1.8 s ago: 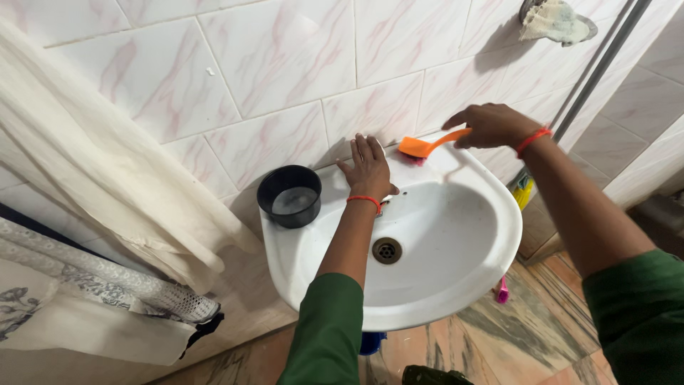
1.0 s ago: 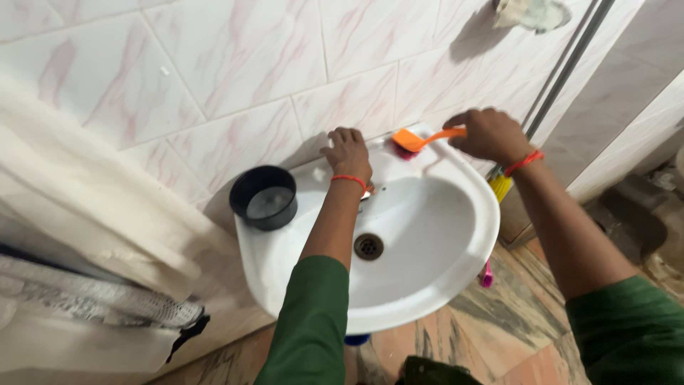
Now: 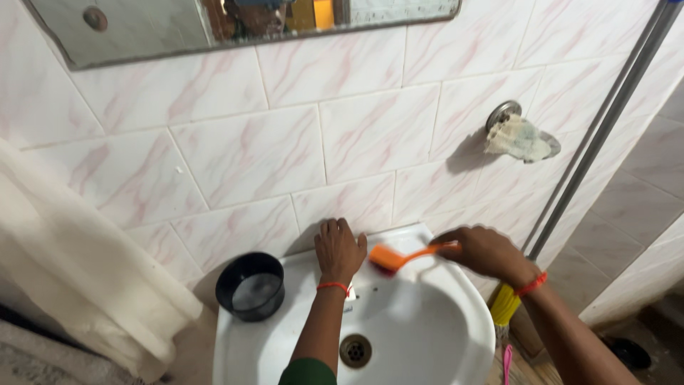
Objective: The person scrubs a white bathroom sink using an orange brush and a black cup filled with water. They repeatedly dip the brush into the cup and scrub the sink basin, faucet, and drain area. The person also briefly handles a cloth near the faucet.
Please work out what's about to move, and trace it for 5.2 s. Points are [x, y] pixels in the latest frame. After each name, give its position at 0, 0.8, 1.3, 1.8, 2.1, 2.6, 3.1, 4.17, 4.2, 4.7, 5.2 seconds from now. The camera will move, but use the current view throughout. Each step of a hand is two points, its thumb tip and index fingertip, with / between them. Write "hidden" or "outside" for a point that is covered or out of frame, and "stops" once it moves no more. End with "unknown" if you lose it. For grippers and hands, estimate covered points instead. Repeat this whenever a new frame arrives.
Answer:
orange scrub brush: [409, 257] [402, 259] [424, 245] [429, 241] [391, 252] [379, 263] [383, 262] [395, 251] [399, 249] [412, 246] [389, 264]
left hand: [363, 235]/[344, 226] [354, 236]/[353, 235] [368, 233]/[352, 237] [363, 240]/[346, 227] [356, 265]/[339, 237] [333, 283]/[321, 257] [345, 301]/[324, 269] stops
right hand: [442, 252]/[438, 245] [434, 253]/[431, 241] [440, 248]/[440, 239] [444, 246]/[443, 234] [414, 249]/[413, 241] [396, 259]/[396, 251] [407, 260]/[409, 254] [417, 258]/[417, 246] [419, 258]/[419, 246] [427, 258]/[432, 246] [418, 285]/[411, 255]

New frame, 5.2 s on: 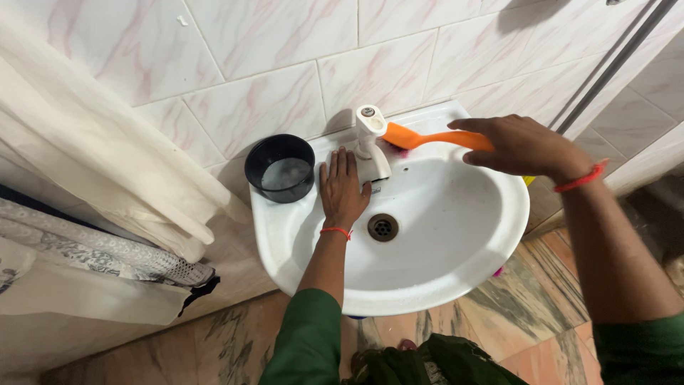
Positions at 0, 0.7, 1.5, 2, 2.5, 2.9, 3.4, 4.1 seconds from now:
orange scrub brush: [431, 138] [461, 129] [453, 137] [460, 123] [439, 144] [459, 123] [447, 134] [448, 136]
right hand: [464, 159]/[456, 129] [487, 143]/[487, 126] [480, 147]/[480, 127] [479, 142]/[480, 125] [477, 149]/[476, 130] [479, 143]/[477, 125] [482, 148]/[478, 131] [482, 148]/[483, 131]

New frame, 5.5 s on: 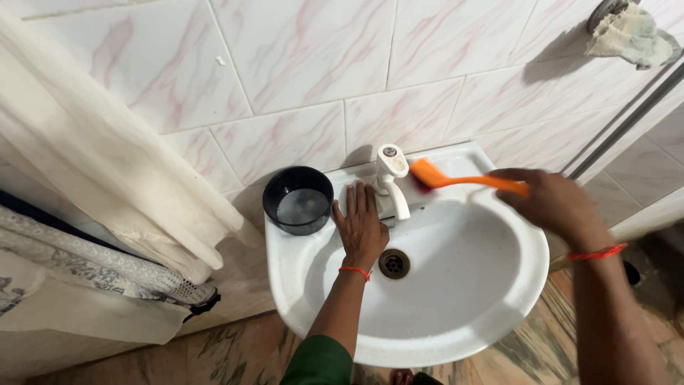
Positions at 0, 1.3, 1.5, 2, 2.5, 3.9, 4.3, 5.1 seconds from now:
orange scrub brush: [460, 180] [535, 182] [516, 166] [496, 181] [514, 165] [498, 169] [503, 169] [475, 191]
right hand: [501, 198]/[499, 177] [576, 204]/[570, 178] [544, 182]/[541, 163] [535, 193]/[527, 170] [539, 180]/[539, 166] [524, 190]/[525, 172] [530, 187]/[532, 168] [516, 201]/[513, 188]

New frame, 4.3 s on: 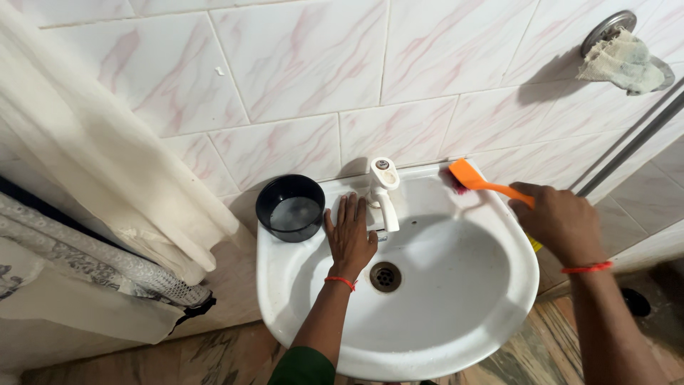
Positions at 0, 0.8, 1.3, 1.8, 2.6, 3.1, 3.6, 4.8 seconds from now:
orange scrub brush: [489, 186] [462, 207] [503, 197] [492, 189] [456, 203] [460, 188] [483, 195] [472, 190]
right hand: [515, 206]/[518, 187] [500, 219]/[499, 206] [538, 212]/[540, 198] [517, 210]/[518, 193] [495, 211]/[492, 199] [496, 196]/[496, 185] [519, 204]/[516, 190] [503, 205]/[506, 194]

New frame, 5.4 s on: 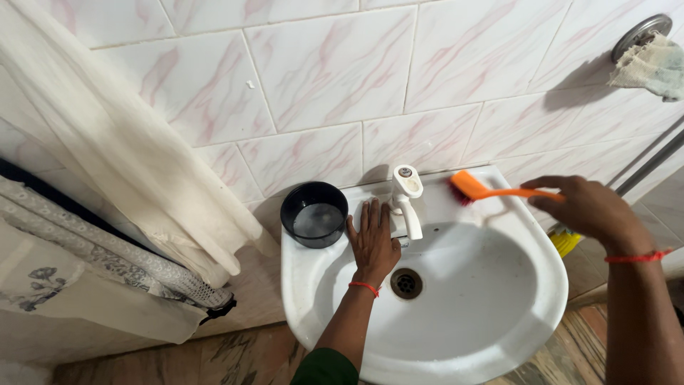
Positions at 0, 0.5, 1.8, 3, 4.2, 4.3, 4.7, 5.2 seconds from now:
orange scrub brush: [499, 192] [491, 201] [527, 209] [485, 209] [489, 201] [498, 194] [479, 209] [467, 203]
right hand: [520, 202]/[521, 195] [528, 210]/[528, 203] [554, 223]/[548, 206] [512, 235]/[507, 215] [525, 210]/[522, 199] [531, 207]/[533, 197] [518, 212]/[515, 199] [502, 214]/[500, 197]

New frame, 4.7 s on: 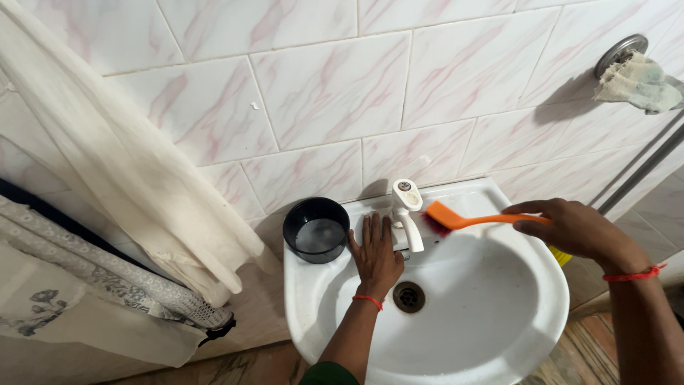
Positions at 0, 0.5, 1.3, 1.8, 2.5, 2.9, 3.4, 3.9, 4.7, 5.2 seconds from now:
orange scrub brush: [478, 220] [465, 214] [483, 209] [474, 209] [480, 206] [454, 211] [501, 201] [510, 204] [477, 222] [509, 215]
right hand: [515, 221]/[512, 209] [501, 224]/[497, 207] [512, 229]/[508, 213] [506, 222]/[500, 208] [515, 211]/[514, 198] [484, 219]/[480, 208] [536, 209]/[526, 201] [533, 214]/[532, 204] [517, 232]/[514, 220] [534, 240]/[533, 216]

